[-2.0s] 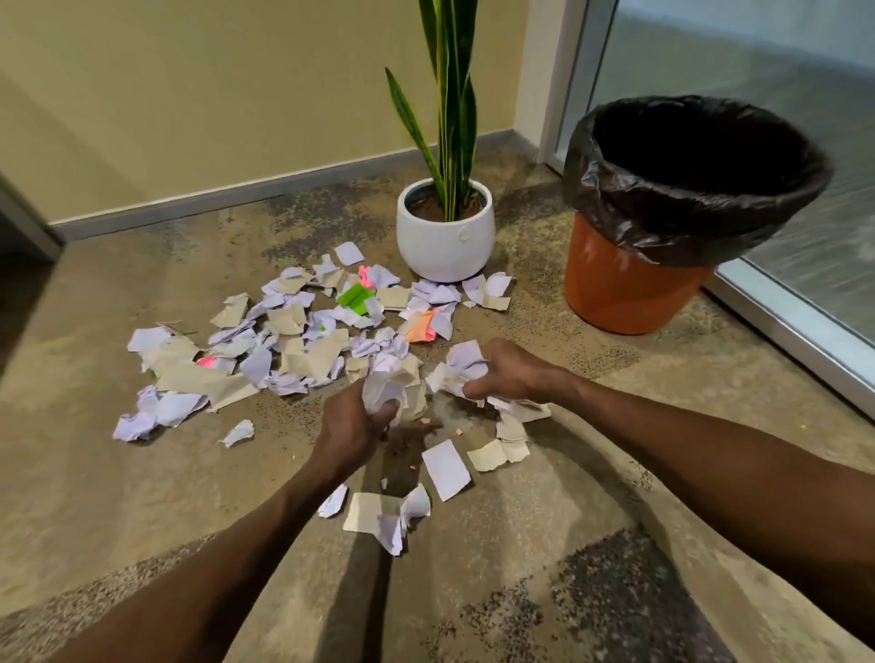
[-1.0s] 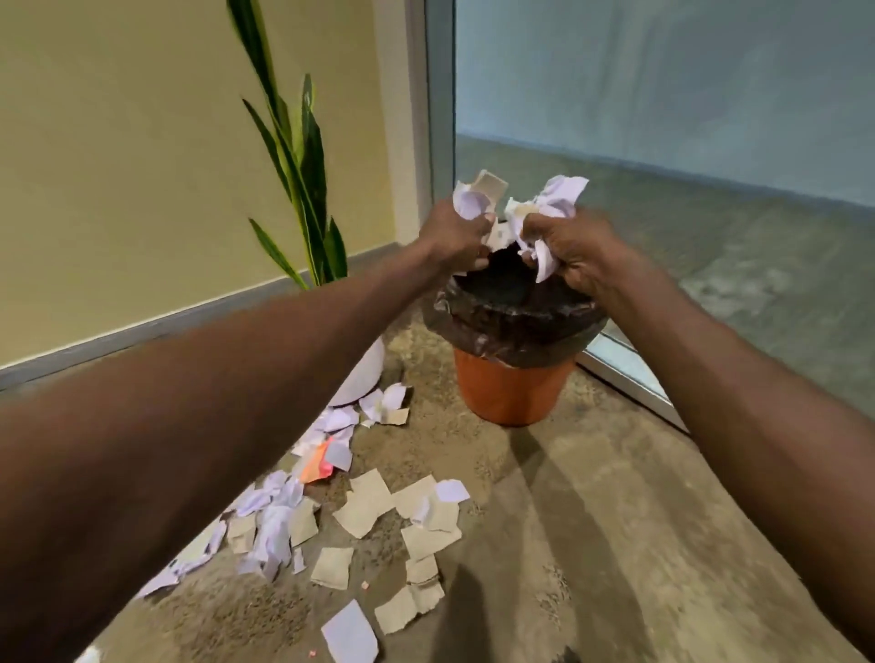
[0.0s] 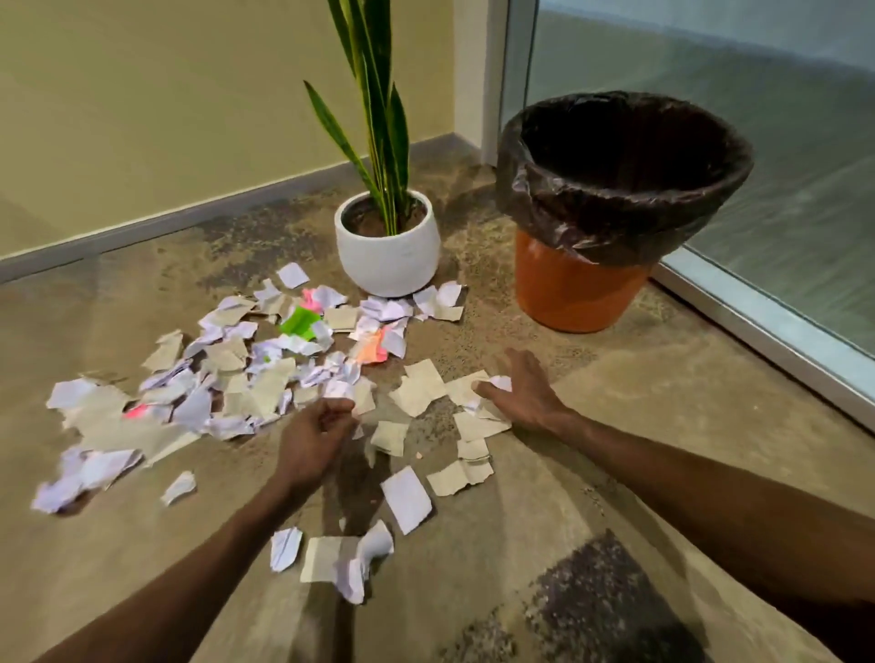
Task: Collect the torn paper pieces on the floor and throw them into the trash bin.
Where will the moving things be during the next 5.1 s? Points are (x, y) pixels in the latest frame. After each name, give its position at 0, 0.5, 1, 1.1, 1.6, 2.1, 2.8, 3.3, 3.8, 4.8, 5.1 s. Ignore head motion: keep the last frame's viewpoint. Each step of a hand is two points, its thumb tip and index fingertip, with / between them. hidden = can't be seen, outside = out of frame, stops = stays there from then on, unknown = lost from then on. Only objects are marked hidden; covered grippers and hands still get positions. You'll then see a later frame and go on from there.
bunch of torn paper pieces: hidden hidden hidden hidden (332, 394) (347, 419) (357, 484) (362, 493) (368, 408) (597, 178) hidden
left hand: (357, 416)/(358, 414) (409, 588)/(366, 504) (284, 484)/(240, 452) (244, 463)/(177, 451) (235, 397)/(242, 435) (337, 436)/(330, 420) (344, 524)/(324, 461) (332, 508)/(341, 478) (306, 419)/(305, 412) (633, 22)/(616, 81) (486, 128)/(509, 159)
right hand: (473, 386)/(504, 352) (402, 434)/(426, 390) (386, 528)/(370, 456) (382, 469)/(379, 403) (382, 402)/(393, 368) (358, 455)/(347, 399) (411, 524)/(342, 454) (391, 501)/(379, 477) (432, 429)/(429, 412) (649, 132)/(628, 121) (601, 156)/(588, 155)

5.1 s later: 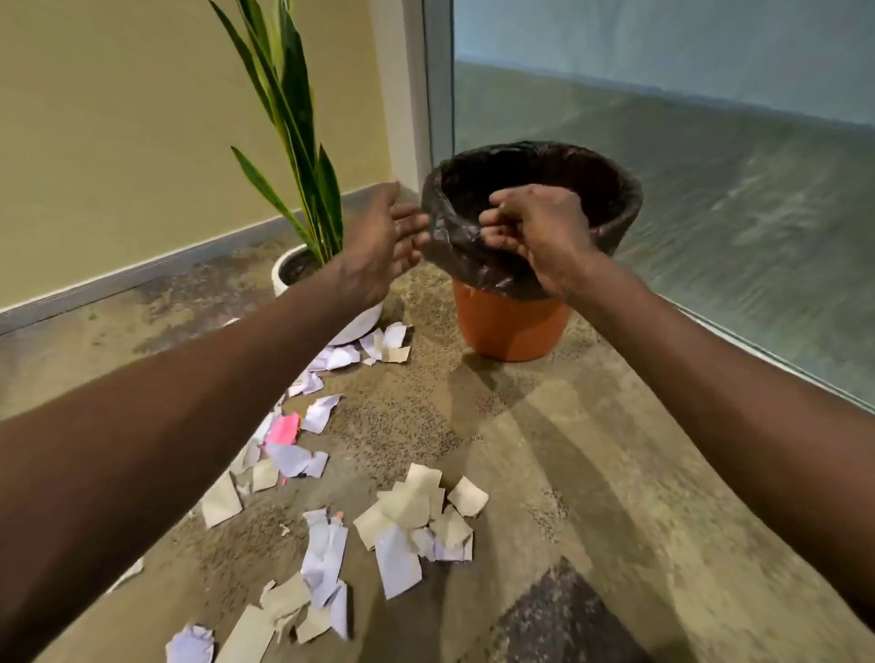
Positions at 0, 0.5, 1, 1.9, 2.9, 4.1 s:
bunch of torn paper pieces: (383, 547) (381, 541) (345, 573) (356, 570) (421, 282) hidden
left hand: (395, 188)/(422, 213) (211, 582)/(157, 595) (354, 642)/(281, 562) (330, 599)/(317, 560) (368, 271)/(370, 262) (437, 235)/(449, 251)
right hand: (502, 206)/(491, 205) (427, 512)/(454, 450) (334, 632)/(315, 515) (357, 568)/(329, 547) (431, 278)/(436, 267) (425, 314)/(424, 330)

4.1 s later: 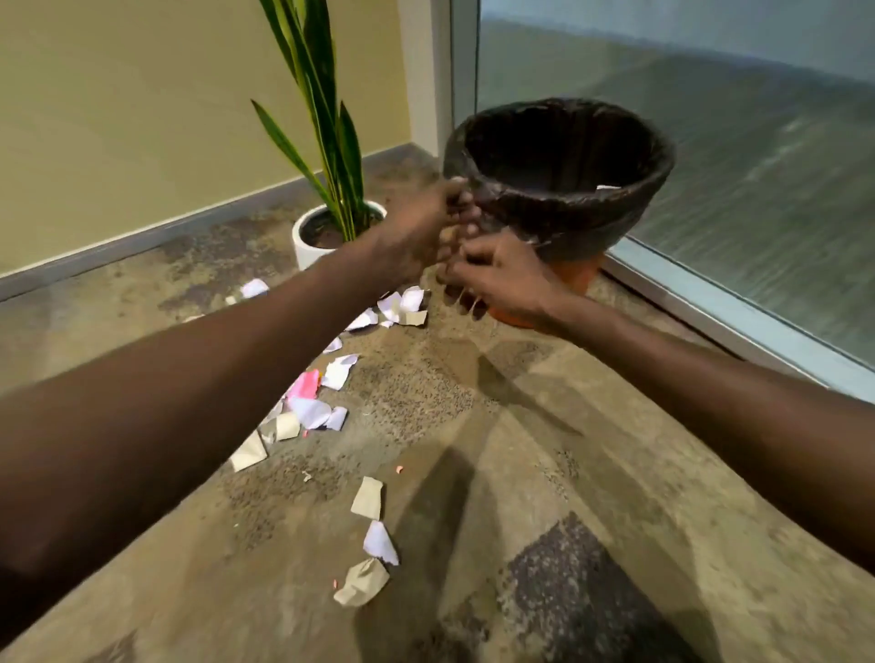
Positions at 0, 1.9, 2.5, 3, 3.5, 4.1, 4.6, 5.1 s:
left hand: (463, 189)/(474, 206) (162, 440)/(175, 409) unknown
right hand: (448, 269)/(447, 285) (346, 462)/(339, 440) unknown

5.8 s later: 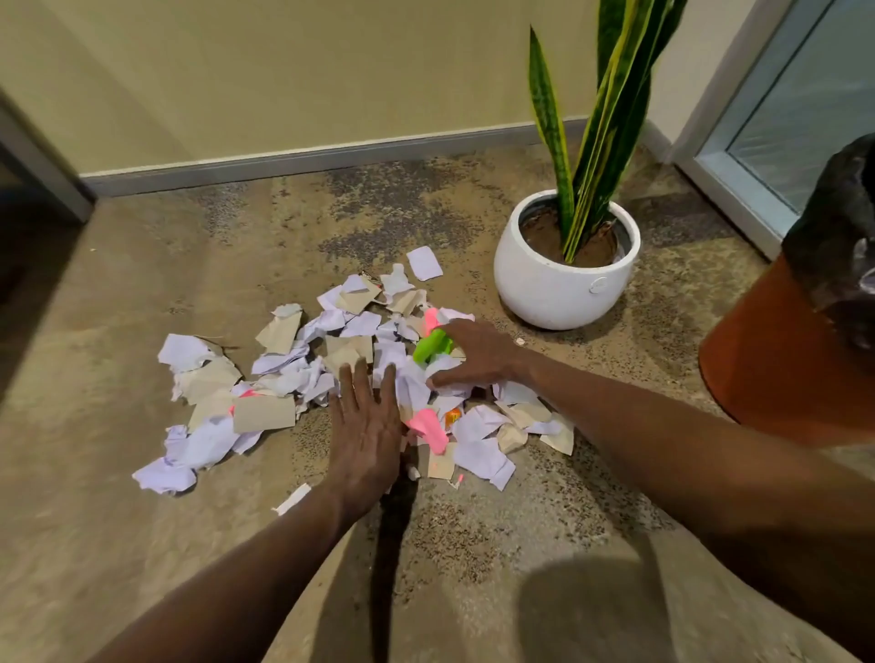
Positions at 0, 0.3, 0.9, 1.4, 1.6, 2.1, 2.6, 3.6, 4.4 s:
bunch of torn paper pieces: (435, 390) (427, 433) (452, 447) (455, 427) (469, 411) (481, 375) (516, 340) outside outside
left hand: (408, 432)/(384, 364) (400, 441)/(405, 359) (457, 519)/(442, 399) (415, 452)/(418, 450) (415, 420)/(403, 432) (430, 382)/(418, 375) (464, 351)/(460, 343) outside outside
right hand: (429, 384)/(431, 339) (441, 471)/(434, 427) (481, 516)/(456, 400) (494, 452)/(483, 412) (521, 433)/(508, 403) (514, 390)/(510, 371) (533, 362)/(526, 334) outside outside

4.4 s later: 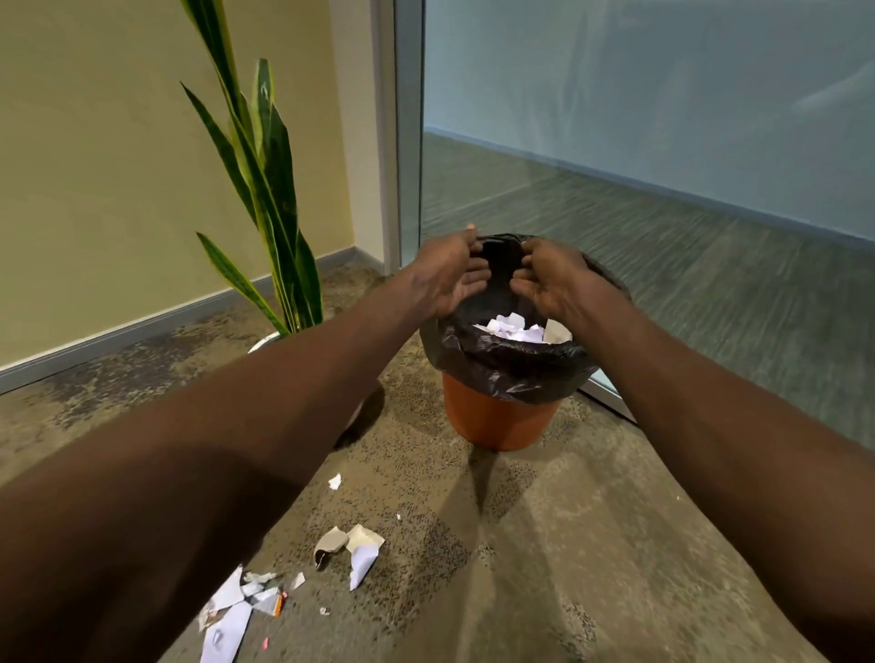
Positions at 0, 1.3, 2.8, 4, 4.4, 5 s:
bunch of torn paper pieces: hidden (66, 603) (108, 635) (296, 309) (504, 232) (519, 324)
left hand: (474, 230)/(489, 252) (5, 639)/(23, 662) outside (255, 339)/(255, 326) (478, 250)/(469, 247) (401, 249)/(421, 265)
right hand: (523, 253)/(525, 251) (209, 518)/(222, 500) (162, 634)/(126, 602) (330, 315)/(323, 307) (516, 249)/(517, 245) (485, 246)/(491, 263)

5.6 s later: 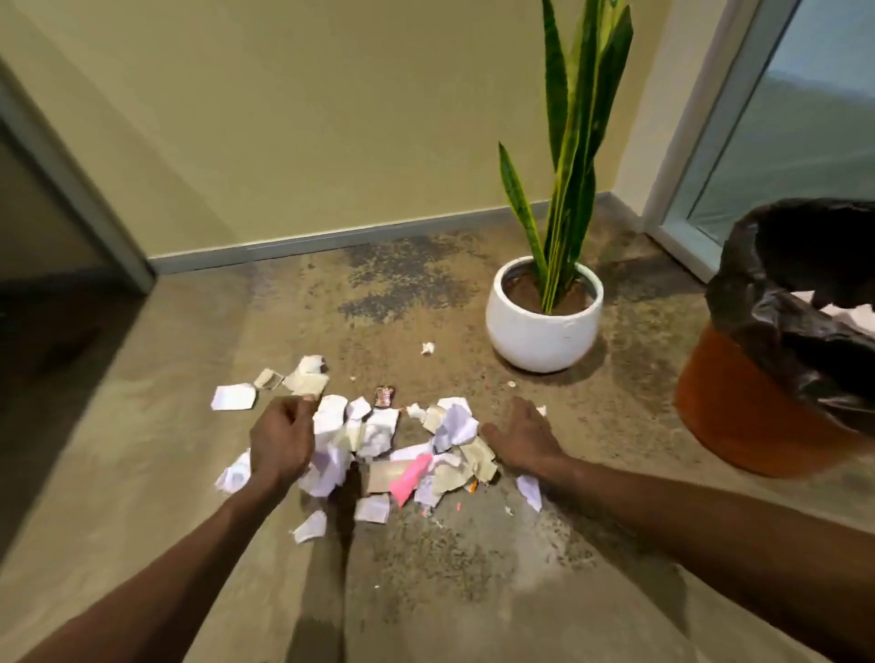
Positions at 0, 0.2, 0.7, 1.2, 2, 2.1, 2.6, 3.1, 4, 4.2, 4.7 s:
bunch of torn paper pieces: (390, 451) (377, 454) (373, 461) (359, 459) (369, 478) (369, 476) (374, 490) (369, 504) (465, 352) (548, 311) (863, 217)
left hand: (307, 399)/(313, 428) (236, 441)/(218, 444) (255, 378)/(217, 368) (333, 397)/(340, 391) (291, 444)/(289, 429) (313, 443)/(299, 419) (365, 514)/(342, 459) (354, 517)/(352, 492) (452, 368)/(442, 368) (542, 319)/(529, 317) (858, 216)/(809, 199)
right hand: (481, 425)/(513, 399) (455, 418)/(478, 397) (411, 356)/(434, 333) (353, 398)/(341, 396) (381, 389)/(376, 405) (379, 391)/(372, 402) (383, 522)/(345, 438) (391, 491)/(355, 482) (476, 362)/(463, 347) (560, 321)/(548, 303) outside

